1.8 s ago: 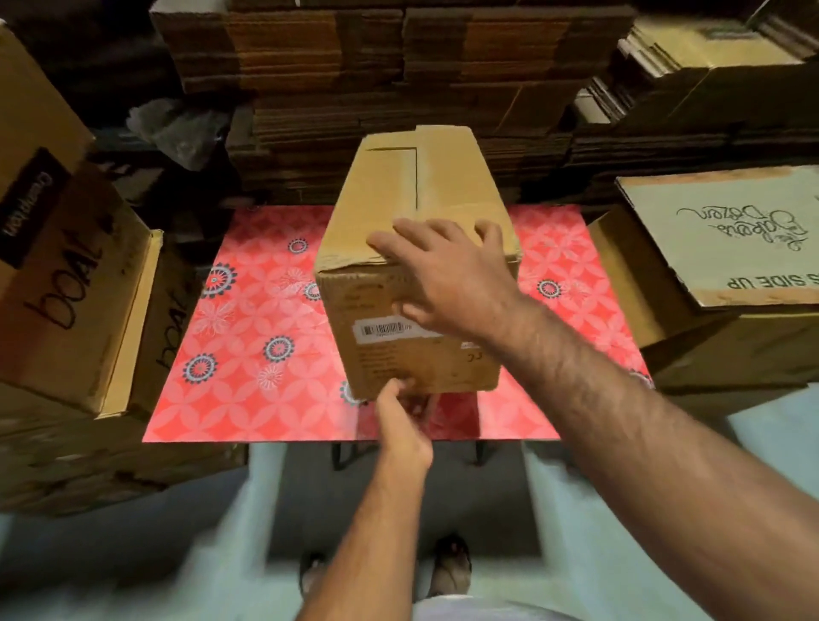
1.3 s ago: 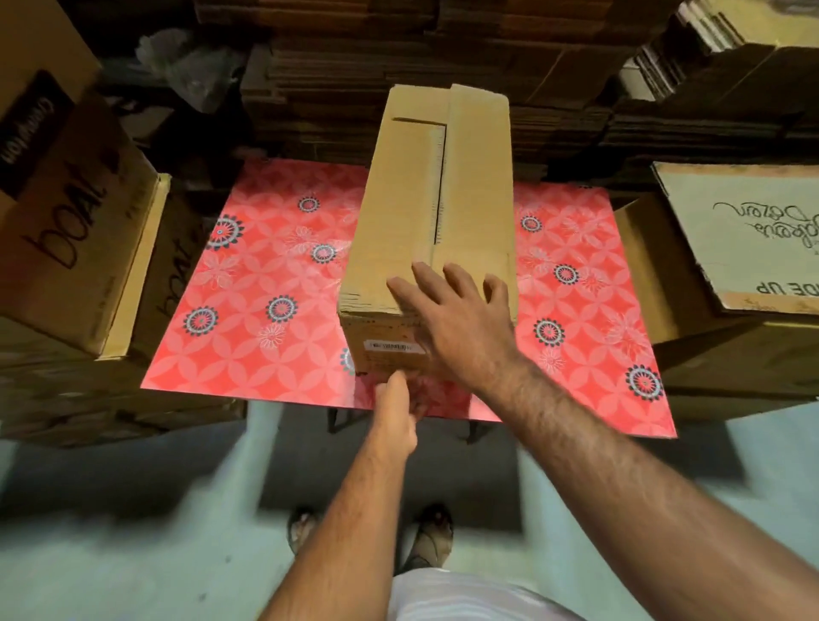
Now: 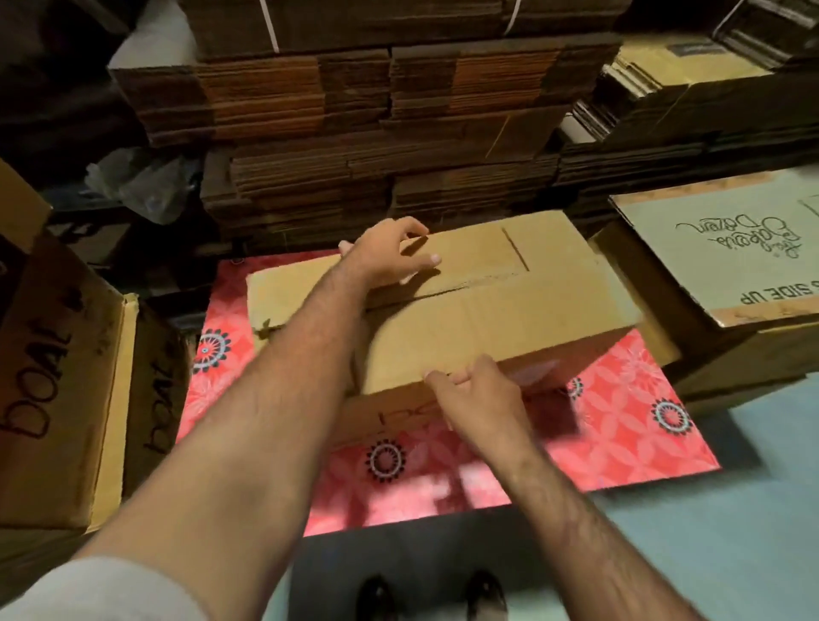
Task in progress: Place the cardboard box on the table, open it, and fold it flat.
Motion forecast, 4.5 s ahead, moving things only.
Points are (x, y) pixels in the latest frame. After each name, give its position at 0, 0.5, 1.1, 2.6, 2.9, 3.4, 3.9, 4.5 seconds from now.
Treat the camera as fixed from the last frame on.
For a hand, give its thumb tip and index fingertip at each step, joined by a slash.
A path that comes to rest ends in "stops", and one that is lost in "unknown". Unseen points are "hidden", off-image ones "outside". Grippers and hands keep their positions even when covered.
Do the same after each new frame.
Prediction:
boAt cardboard box with white label: (442, 320) (435, 346) (450, 352) (462, 355) (459, 350) (420, 369) (408, 375) (403, 371)
left hand: (440, 254)/(426, 234) (410, 288)/(392, 243) (357, 347)/(280, 322) (189, 345)/(150, 342) (272, 323)/(269, 324) (316, 311)/(290, 332) (311, 362)/(282, 302) (435, 349)/(405, 297)
right hand: (428, 374)/(454, 379) (421, 360)/(442, 354) (408, 336)/(430, 282) (408, 311)/(420, 302) (411, 312)/(411, 297) (409, 391)/(409, 358) (392, 449)/(407, 383) (491, 336)/(539, 287)

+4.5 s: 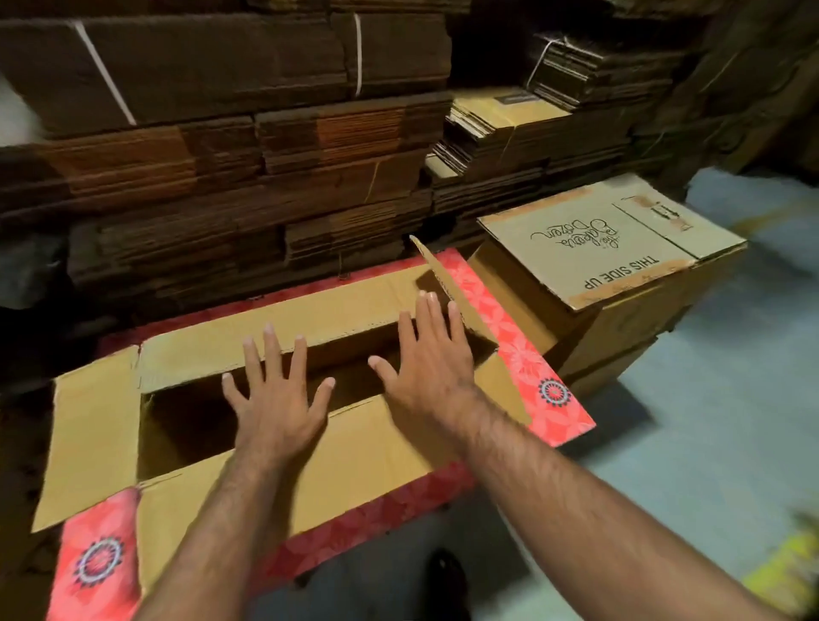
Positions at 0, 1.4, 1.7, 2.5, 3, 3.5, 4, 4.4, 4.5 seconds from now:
boAt cardboard box with white label: (301, 403) (357, 370) (354, 379) (332, 372) (337, 403) (335, 370) (344, 369) (347, 382) (347, 383)
left hand: (330, 377)/(295, 335) (333, 392)/(290, 326) (333, 388)/(290, 327) (369, 513)/(327, 408) (215, 474)/(189, 458) (214, 447)/(104, 473) (225, 390)/(177, 374) (230, 397)/(187, 384) (263, 401)/(208, 380)
right hand: (373, 353)/(409, 304) (329, 298)/(329, 236) (333, 319)/(339, 274) (366, 467)/(362, 388) (454, 384)/(478, 329) (447, 359)/(487, 343) (420, 327)/(439, 282) (417, 328)/(435, 291) (414, 334)/(430, 293)

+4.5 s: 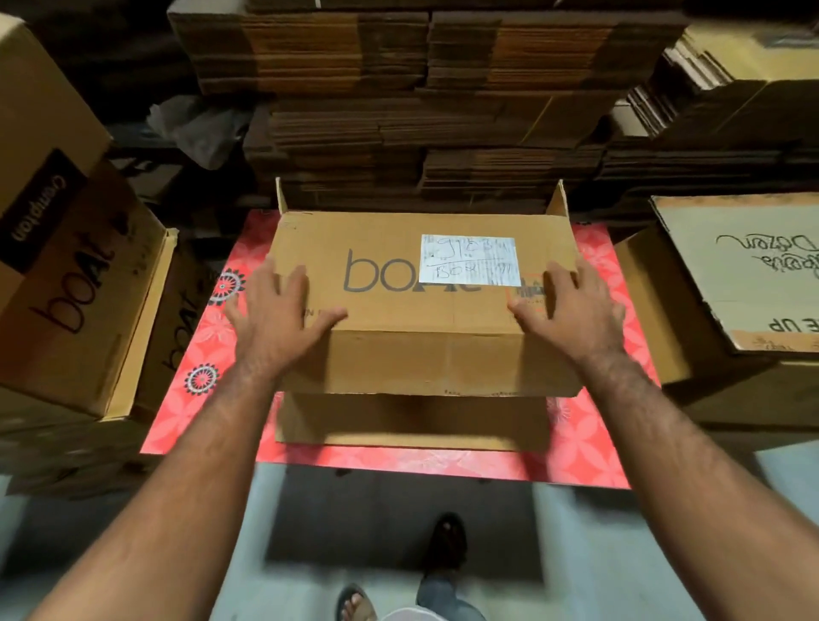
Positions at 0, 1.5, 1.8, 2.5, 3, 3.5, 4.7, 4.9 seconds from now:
boAt cardboard box with white label: (422, 323) (422, 312) (414, 317) (421, 321) (431, 315) (334, 317) (333, 332) (336, 334)
left hand: (341, 308)/(304, 271) (382, 305)/(373, 271) (380, 304)/(369, 267) (383, 306)/(372, 266) (306, 357)/(249, 275) (167, 364)/(173, 368) (204, 415)/(208, 415) (231, 409)/(233, 411)
right hand: (511, 300)/(549, 262) (444, 313)/(468, 263) (513, 361)/(539, 285) (473, 300)/(495, 251) (419, 286)/(434, 248) (308, 315)/(326, 273) (380, 421)/(438, 407) (408, 416)/(445, 439)

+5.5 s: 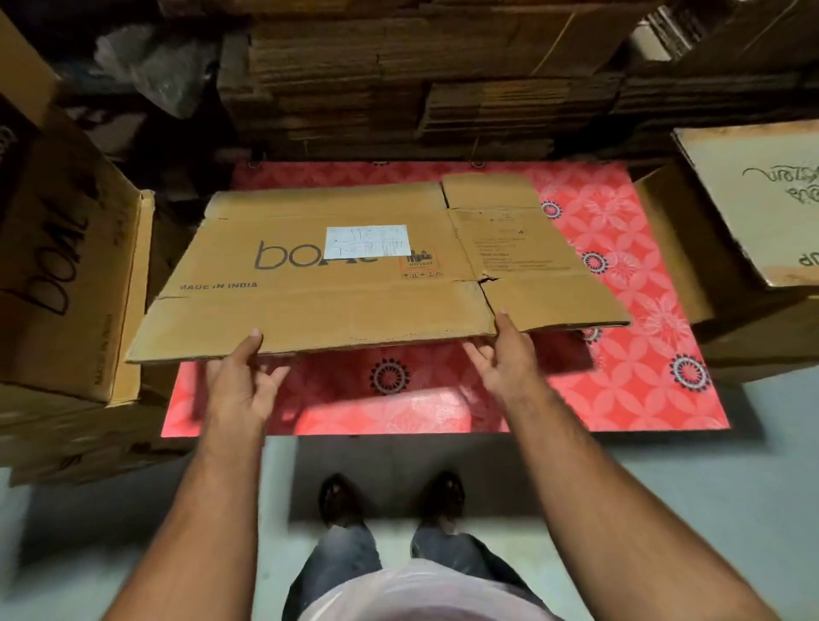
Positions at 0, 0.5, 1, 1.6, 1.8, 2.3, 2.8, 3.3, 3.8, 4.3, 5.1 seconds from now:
boAt cardboard box with white label: (377, 262) (493, 142) outside outside outside outside outside outside outside stops
left hand: (264, 334)/(248, 324) (274, 154)/(249, 141) (597, 70)/(588, 69) outside outside (770, 269)/(740, 260) (797, 281)/(756, 267) (783, 271)/(740, 262) (769, 264)/(729, 253) (476, 432)/(439, 419) outside
right hand: (495, 311)/(492, 319) (670, 167)/(660, 164) outside outside outside outside outside outside outside (529, 385)/(503, 343) (56, 337)/(62, 292)

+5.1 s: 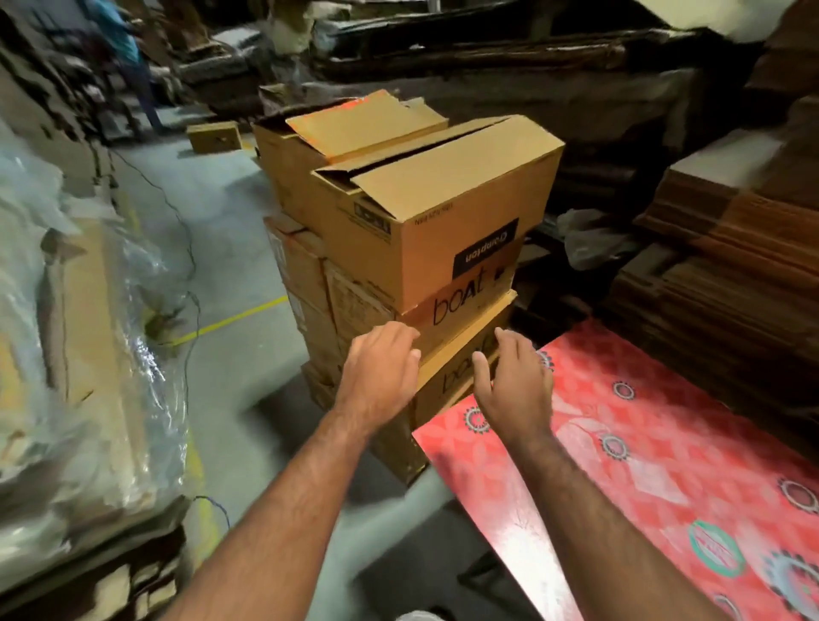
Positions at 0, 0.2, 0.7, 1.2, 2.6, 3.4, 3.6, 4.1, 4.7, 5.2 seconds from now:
Crompton ceiling fan cardboard box: (435, 211) (435, 211) (435, 211) (433, 210) outside (818, 575) outside outside outside outside
left hand: (412, 348)/(416, 338) (399, 266)/(399, 253) (346, 168)/(346, 164) (337, 171)/(324, 173) outside/(663, 576) outside/(657, 575) outside/(661, 579) outside/(635, 619) outside/(643, 574) outside
right hand: (480, 356)/(496, 336) (458, 269)/(479, 250) (386, 188)/(406, 174) (388, 201)/(430, 220) outside outside outside outside outside outside

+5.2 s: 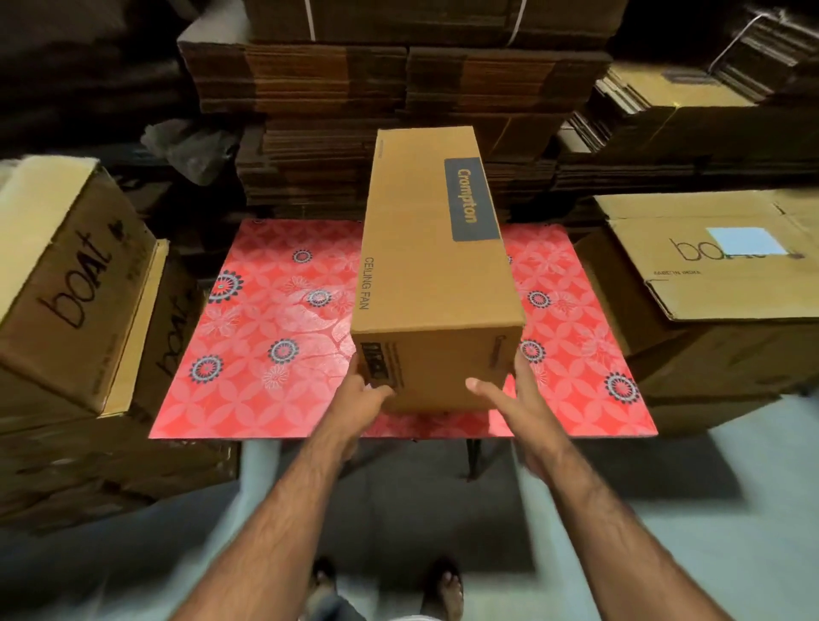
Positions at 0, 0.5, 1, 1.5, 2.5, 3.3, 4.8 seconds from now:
Crompton ceiling fan cardboard box: (435, 269) (422, 285) (419, 279) (417, 275) (413, 269) (405, 277) (457, 282)
left hand: (389, 397)/(386, 363) (436, 451)/(428, 420) (385, 429)/(375, 412) (346, 258)/(333, 256) (427, 238)/(406, 207) (341, 280)/(271, 248) (326, 254)/(327, 254)
right hand: (465, 383)/(492, 332) (423, 349)/(413, 289) (429, 382)/(408, 331) (447, 246)/(486, 235) (397, 306)/(400, 307) (385, 271)/(419, 236) (384, 222)/(395, 230)

